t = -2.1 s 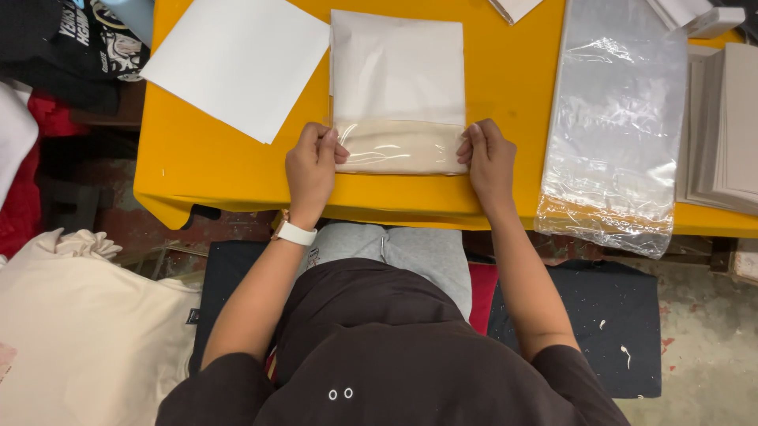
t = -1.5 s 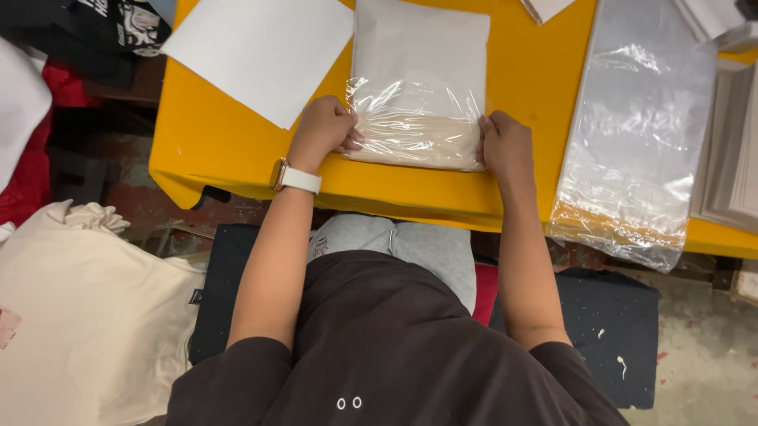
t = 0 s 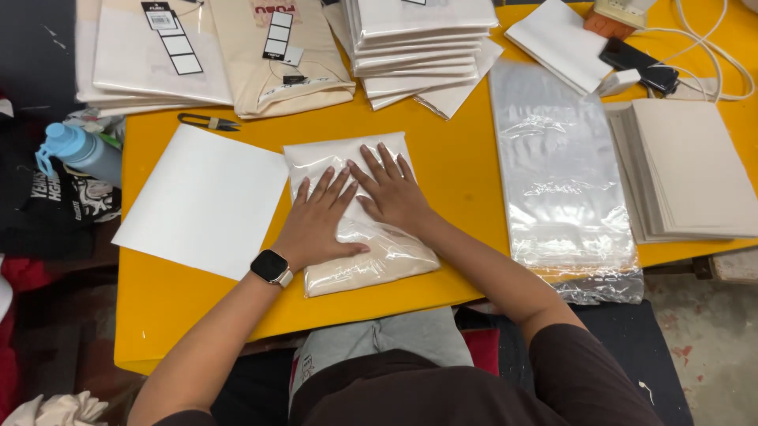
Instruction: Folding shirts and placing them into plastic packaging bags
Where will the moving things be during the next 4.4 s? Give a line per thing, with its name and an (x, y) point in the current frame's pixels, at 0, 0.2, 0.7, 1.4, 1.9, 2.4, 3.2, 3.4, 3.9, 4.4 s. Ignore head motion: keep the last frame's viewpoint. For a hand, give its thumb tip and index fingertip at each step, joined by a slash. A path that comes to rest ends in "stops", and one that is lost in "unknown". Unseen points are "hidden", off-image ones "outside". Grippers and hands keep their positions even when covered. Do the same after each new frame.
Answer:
cream shirt in clear plastic bag: (360, 213) (357, 209) (359, 212) (356, 203) (357, 207) (351, 209) (356, 183) (382, 191) (379, 242) (375, 230)
left hand: (370, 252)/(357, 184) (367, 248)/(355, 182) (312, 169)/(291, 135) (354, 245)/(342, 209) (328, 238)/(314, 199) (342, 203)/(329, 169) (273, 186)/(253, 177) (242, 195)/(242, 175) (326, 217)/(316, 186) (373, 222)/(377, 185)
right hand: (359, 198)/(349, 165) (358, 195)/(348, 161) (424, 148)/(426, 128) (417, 202)/(435, 211) (406, 233)/(424, 198) (346, 204)/(340, 172) (404, 168)/(410, 151) (456, 214)/(440, 196) (457, 212)/(452, 191) (387, 221)/(385, 189)

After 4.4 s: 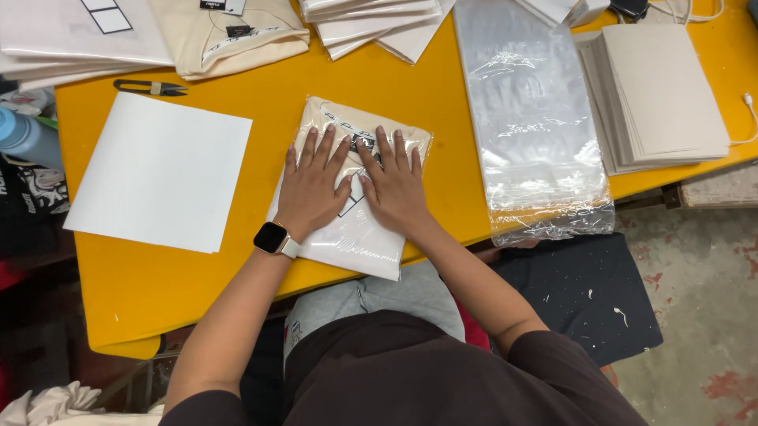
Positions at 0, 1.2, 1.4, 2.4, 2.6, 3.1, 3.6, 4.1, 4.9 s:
cream shirt in clear plastic bag: (352, 187) outside outside outside stops
folded cream FUBU shirt with tags: (231, 30) (231, 30) (231, 30) (231, 4) (245, 42) (325, 142) (327, 145) (327, 142) (337, 146)
left hand: (349, 179)/(350, 139) outside outside (255, 65)/(252, 64) (284, 97)/(283, 98) (378, 215)/(380, 208) (405, 203)/(407, 177) (383, 201)/(385, 182) (308, 222)/(296, 229)
right hand: (363, 177)/(358, 144) outside outside (369, 116)/(362, 112) (368, 129)/(367, 114) (439, 169)/(442, 154) (428, 171)/(424, 169) (418, 174)/(420, 169) (419, 190)/(425, 161)

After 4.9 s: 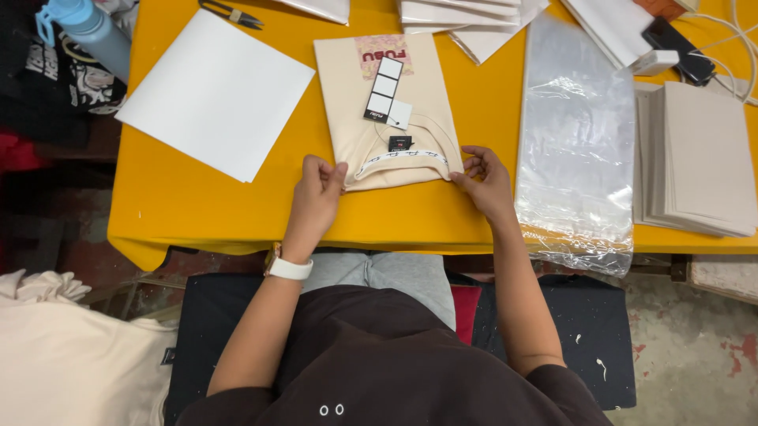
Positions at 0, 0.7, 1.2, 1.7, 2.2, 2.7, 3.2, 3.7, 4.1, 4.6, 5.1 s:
folded cream FUBU shirt with tags: (387, 111) (387, 111) (387, 110) (393, 116) (419, 147) (457, 159) (442, 151) (441, 155) stops
left hand: (345, 169)/(331, 174) (349, 189)/(332, 167) (368, 186)/(382, 166) (392, 194)/(401, 170) (427, 150)/(423, 127) (432, 113)/(423, 106) (272, 143)/(275, 137) (233, 88)/(238, 80) (230, 91)/(230, 81) (219, 77)/(204, 69) (218, 71)/(204, 62)
right hand: (452, 175)/(464, 151) (450, 178)/(464, 151) (451, 184)/(449, 164) (461, 204)/(461, 195) (432, 189)/(440, 180) (495, 206)/(490, 190) (478, 191)/(489, 172) (478, 187)/(484, 171) (481, 185)/(486, 167) (482, 190)/(491, 164) (483, 191)/(492, 162)

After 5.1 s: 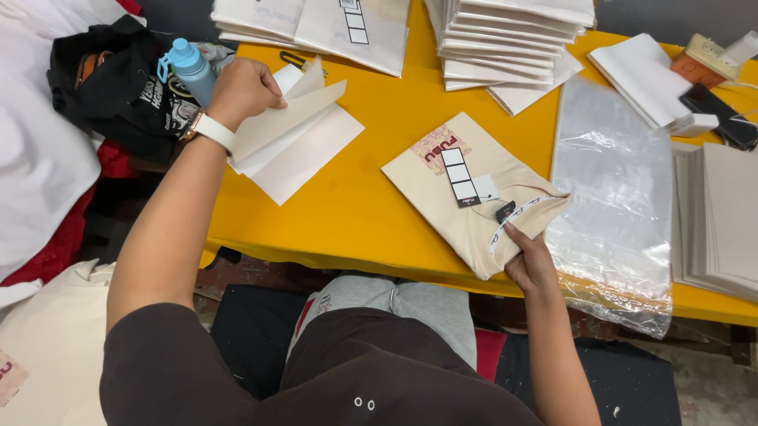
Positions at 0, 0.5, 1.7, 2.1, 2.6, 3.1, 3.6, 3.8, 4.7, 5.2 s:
white tissue paper sheet: (288, 122) (270, 87) (284, 132) (286, 132) (294, 143) (288, 123) (263, 78) (271, 104) (244, 52) (229, 38)
left hand: (285, 107)/(275, 99) (257, 72)/(254, 64) (282, 120)/(280, 120) (289, 122)/(284, 118) (298, 155)/(298, 142) (282, 120)/(273, 119) (237, 57)/(242, 58) (272, 96)/(271, 91) (246, 50)/(262, 51) (359, 86)/(366, 93)

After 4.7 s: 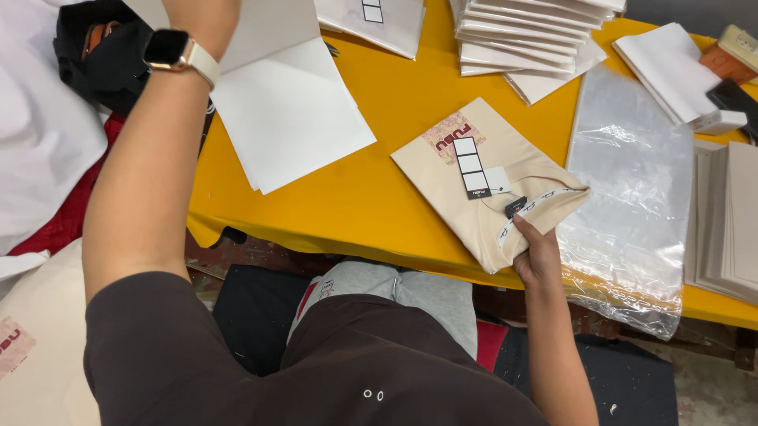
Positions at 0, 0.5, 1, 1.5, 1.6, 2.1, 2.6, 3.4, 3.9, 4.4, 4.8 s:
folded cream FUBU shirt with tags: (488, 182) (492, 183) (599, 213) (521, 229) (501, 228) (485, 197) (463, 190) (449, 189) (449, 188) (466, 192) (457, 189)
white tissue paper sheet: (255, 30) (239, 15) (363, 144) (382, 166) (395, 167) (386, 164) (378, 159) (372, 162) (365, 156) (424, 171) (427, 172)
left hand: (256, 28)/(273, 29) (371, 70)/(379, 78) (465, 167)/(467, 171) (409, 172)/(417, 163) (399, 168)/(407, 152) (382, 164)/(396, 145) (377, 163)/(396, 144) (367, 156)/(371, 130) (326, 160)/(304, 139) (444, 198)/(444, 201) (458, 210)/(456, 215)
right hand: (516, 214)/(531, 202) (520, 221)/(535, 209) (616, 271)/(639, 243) (554, 272)/(565, 260) (538, 265)/(550, 254) (529, 230)/(540, 210) (510, 212)/(518, 197) (514, 193)/(542, 179) (444, 207)/(455, 193) (509, 183)/(508, 180) (467, 179)/(466, 172)

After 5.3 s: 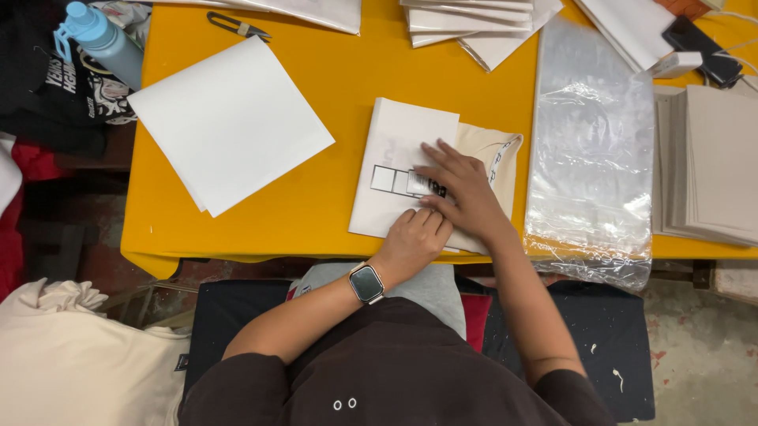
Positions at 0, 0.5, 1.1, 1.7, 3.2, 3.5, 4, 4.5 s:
folded cream FUBU shirt with tags: (438, 180) (442, 181) (438, 179) (444, 180) (433, 178) (431, 179) (436, 184) (459, 174)
white tissue paper sheet: (403, 168) (406, 174) (399, 167) (402, 165) (395, 167) (392, 168) (396, 170) (394, 144)
left hand: (441, 223)/(440, 227) (394, 140)/(393, 113) (413, 148)/(414, 123) (436, 169)/(440, 139) (399, 139)/(402, 110) (379, 124)/(391, 99) (406, 112)/(395, 85) (571, 56)/(570, 54)
right hand: (418, 197)/(415, 172) (415, 208)/(412, 166) (406, 196)/(406, 159) (477, 177)/(515, 139) (386, 176)/(404, 130) (374, 186)/(396, 132) (390, 190)/(405, 134) (405, 182)/(415, 148)

